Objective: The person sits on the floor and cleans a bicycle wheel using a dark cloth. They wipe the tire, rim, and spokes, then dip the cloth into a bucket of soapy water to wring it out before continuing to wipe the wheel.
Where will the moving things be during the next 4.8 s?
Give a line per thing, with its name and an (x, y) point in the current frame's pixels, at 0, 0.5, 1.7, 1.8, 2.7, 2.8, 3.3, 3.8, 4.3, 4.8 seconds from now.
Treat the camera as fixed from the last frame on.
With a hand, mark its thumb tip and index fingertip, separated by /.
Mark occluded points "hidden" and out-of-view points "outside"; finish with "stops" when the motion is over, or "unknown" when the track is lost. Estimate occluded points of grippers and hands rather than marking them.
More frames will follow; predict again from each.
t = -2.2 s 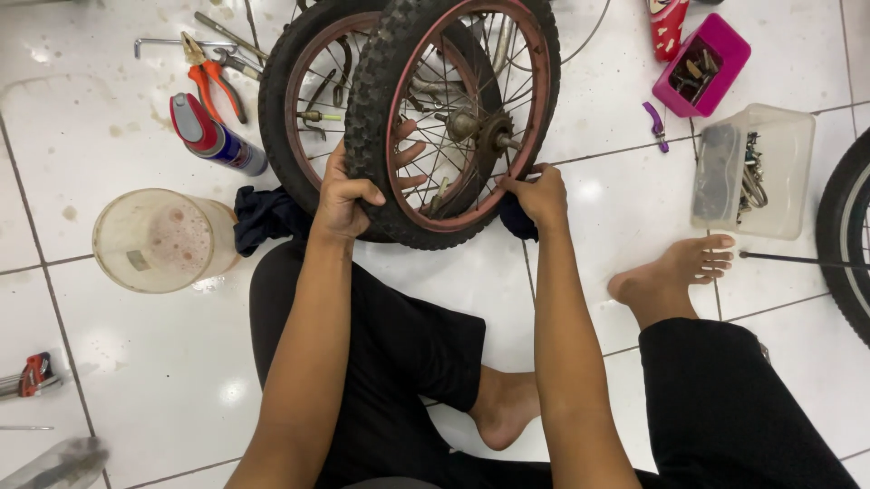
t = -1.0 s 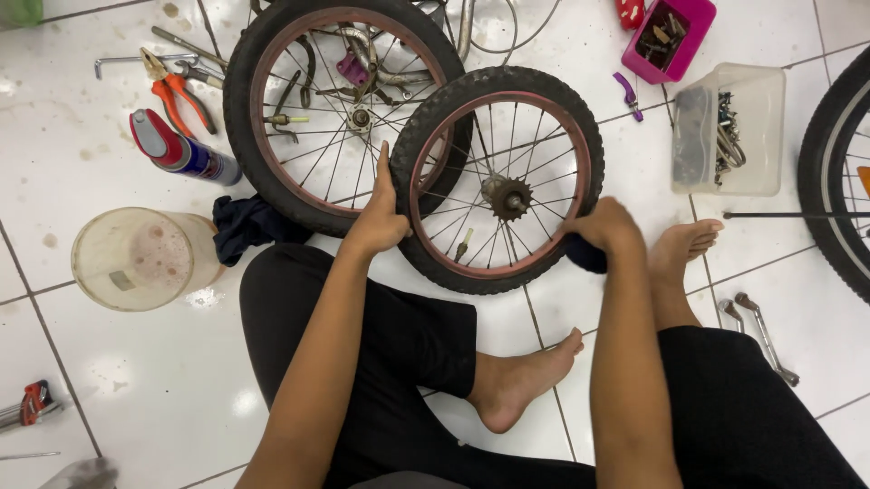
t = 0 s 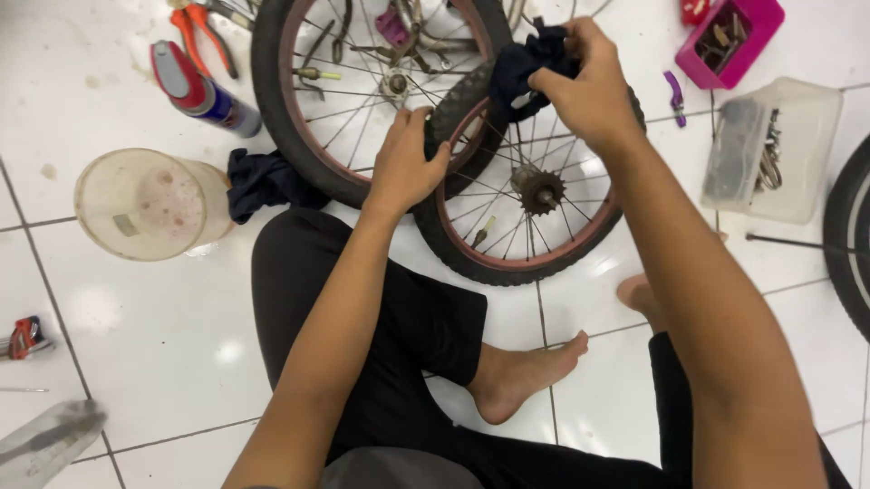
small knobby bicycle wheel with sprocket: (527, 174) (518, 167) (518, 167) (518, 167) (535, 168) (535, 164) (575, 129) (583, 127) (596, 129) (600, 136)
dark navy cloth: (527, 71) (230, 131) (467, 235) stops
translucent plastic bucket: (150, 204) (150, 204) (124, 212) (119, 219) (440, 205) (446, 214) (461, 228) (476, 244) (467, 248) (491, 242)
left hand: (447, 142)/(429, 109) (253, 274)/(272, 262) (57, 261)/(89, 241) (51, 273)/(84, 246) (376, 211)/(399, 184) (385, 220)/(406, 205) (407, 224)/(438, 200) (431, 239)/(451, 221) (420, 238)/(438, 221) (448, 238)/(458, 238)
right hand: (532, 76)/(548, 43) (292, 131)/(288, 92) (158, 194)/(181, 176) (151, 197)/(183, 184) (516, 201)/(542, 171) (525, 198)/(552, 166) (572, 145)/(605, 123) (578, 130)/(613, 112) (608, 124)/(632, 124) (604, 126)/(636, 132)

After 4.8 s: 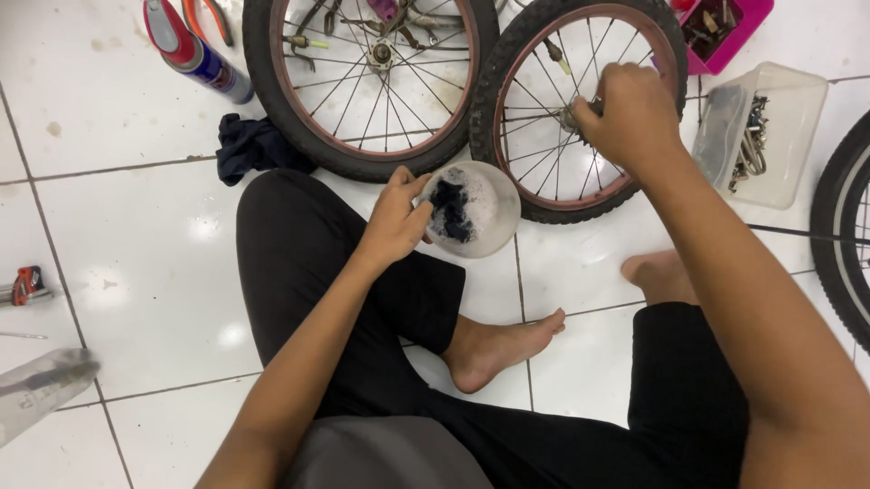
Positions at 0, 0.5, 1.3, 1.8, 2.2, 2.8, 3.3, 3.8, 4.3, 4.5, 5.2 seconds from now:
dark navy cloth: (451, 211) (433, 209) (432, 192) (438, 218) (437, 203) (443, 187) (439, 187) (436, 199) (438, 197) (436, 189) (434, 190)
left hand: (426, 202)/(437, 204) (414, 201)/(422, 175) (418, 202)/(415, 173) stops
right hand: (581, 98)/(611, 105) (438, 239)/(439, 189) (437, 223)/(429, 188) (427, 195)/(437, 189) (429, 205)/(446, 178) (435, 191)/(447, 204) (440, 193)/(448, 206) (426, 212)/(444, 186) (418, 187)/(433, 194) (425, 196)/(434, 184) (432, 194)/(436, 206)

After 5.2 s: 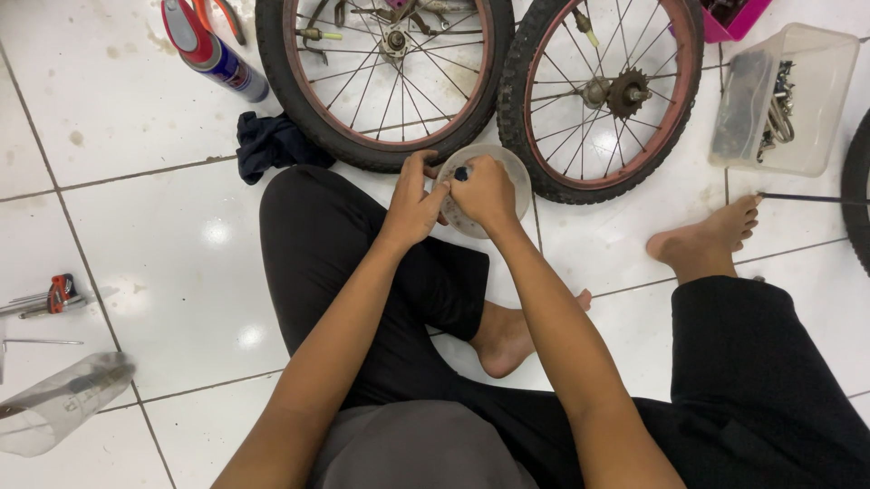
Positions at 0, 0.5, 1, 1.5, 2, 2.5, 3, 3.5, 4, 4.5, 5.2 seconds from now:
right hand: (457, 180)/(461, 192) (453, 183)/(469, 175) (453, 187)/(467, 170) (453, 182)/(463, 191) (456, 183)/(471, 191) (454, 179)/(470, 188) (456, 192)/(470, 182) (459, 184)/(461, 178) (461, 182)/(467, 187) (462, 181)/(467, 183) (454, 175)/(458, 178)

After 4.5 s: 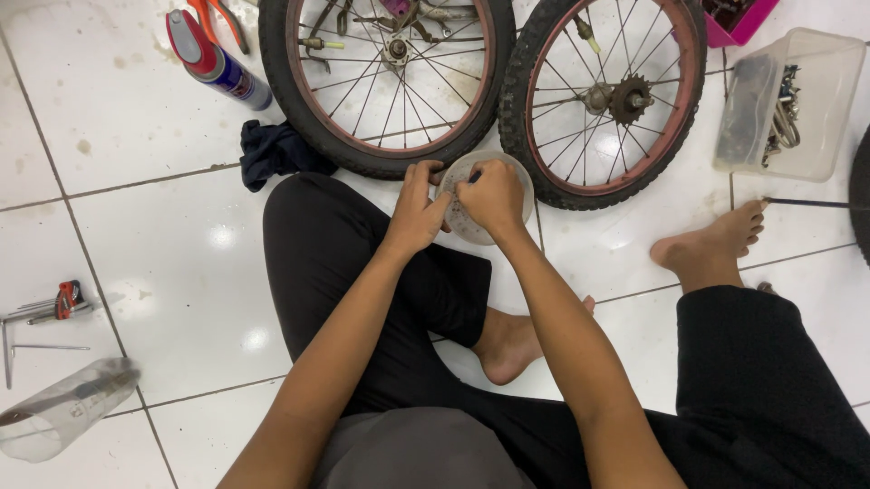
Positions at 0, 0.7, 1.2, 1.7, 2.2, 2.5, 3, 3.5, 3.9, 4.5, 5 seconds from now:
dark navy cloth: (474, 177) (468, 177) (471, 175) (463, 178) (303, 160) (115, 184) (131, 213) (161, 221) (173, 204) (544, 116) (549, 172)
translucent plastic bucket: (485, 198) (485, 198) (485, 196) (476, 200) (342, 170) (166, 188) (148, 227) (177, 236) (192, 235) stops
left hand: (441, 191)/(437, 167) (441, 192)/(441, 170) (450, 198)/(455, 165) (428, 196)/(440, 165) (256, 192)/(266, 135) (74, 234)/(81, 171) (105, 270)/(101, 223) (139, 274)/(134, 234) (133, 256)/(106, 243) (443, 137)/(438, 90) (539, 126)/(506, 112)
right hand: (463, 187)/(468, 189) (454, 181)/(459, 184) (455, 180)/(465, 177) (446, 189)/(459, 182) (268, 183)/(286, 142) (81, 213)/(76, 155) (124, 231)/(114, 208) (158, 240)/(153, 220) (152, 215)/(150, 199) (515, 125)/(519, 105) (534, 186)/(540, 159)

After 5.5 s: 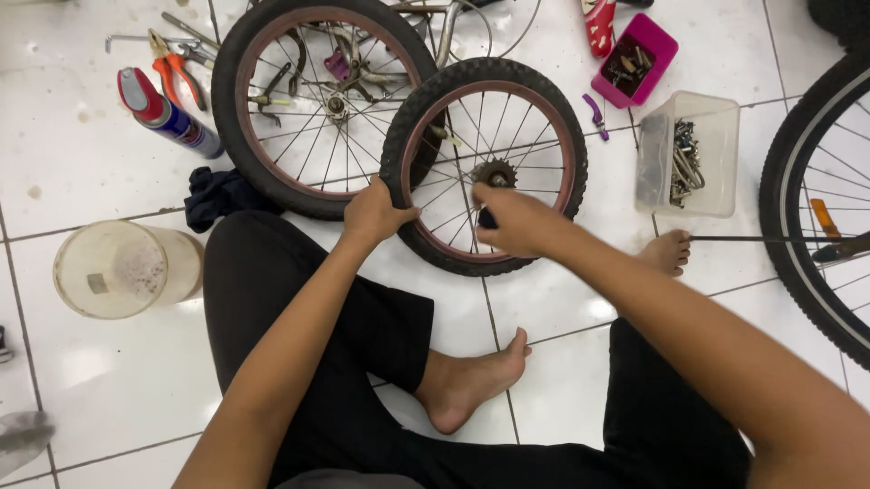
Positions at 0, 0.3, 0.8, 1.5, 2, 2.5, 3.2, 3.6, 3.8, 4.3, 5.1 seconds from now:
small knobby bicycle wheel with sprocket: (484, 167) (484, 164) (469, 178) stops
dark navy cloth: (487, 217) (558, 121) (512, 177) (525, 130) (482, 104) (503, 98) (476, 99) (525, 97) (442, 104) (507, 103) (446, 107)
left hand: (417, 211)/(381, 190) (421, 165)/(386, 118) (398, 209)/(363, 165) (412, 154)/(382, 144) (407, 154)/(385, 158) stops
right hand: (480, 235)/(478, 212) (538, 130)/(549, 118) (505, 186)/(510, 159) (515, 145)/(527, 116) (469, 108)/(490, 94) (492, 99)/(511, 98) (462, 101)/(476, 96) (518, 95)/(534, 99) (431, 109)/(446, 99) (495, 98)/(510, 97) (437, 118)/(447, 104)

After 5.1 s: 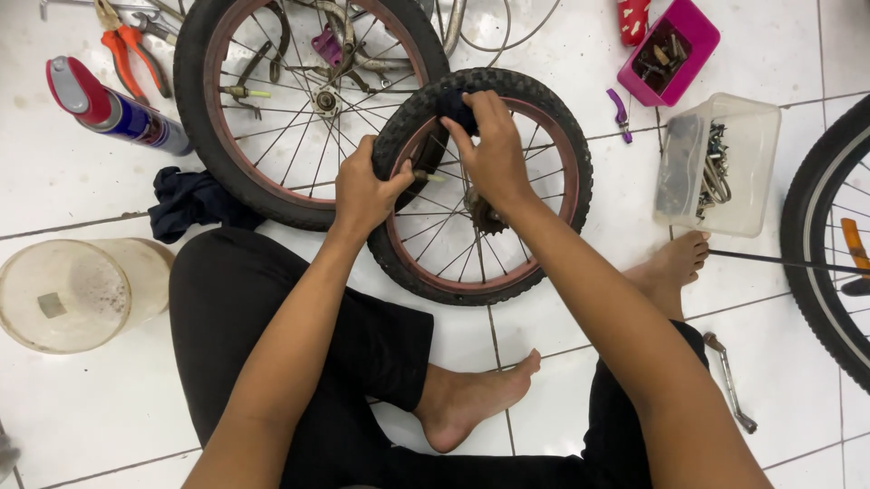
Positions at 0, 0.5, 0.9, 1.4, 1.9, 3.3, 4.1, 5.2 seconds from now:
dark navy cloth: (457, 109) (460, 110) (533, 104) (501, 92) (504, 97) (472, 104) (441, 135) (455, 114)
left hand: (408, 163)/(383, 162) (409, 164)/(390, 159) (406, 154)/(389, 161) (384, 154)/(392, 157) (381, 155)/(396, 154) (376, 150)/(395, 151) (377, 153)/(393, 148) (371, 147)/(397, 149)
right hand: (446, 121)/(458, 105) (455, 121)/(460, 105) (525, 104)/(537, 100) (498, 92)/(512, 91) (498, 99)/(514, 86) (461, 107)/(475, 92) (424, 140)/(435, 124) (439, 115)/(450, 103)

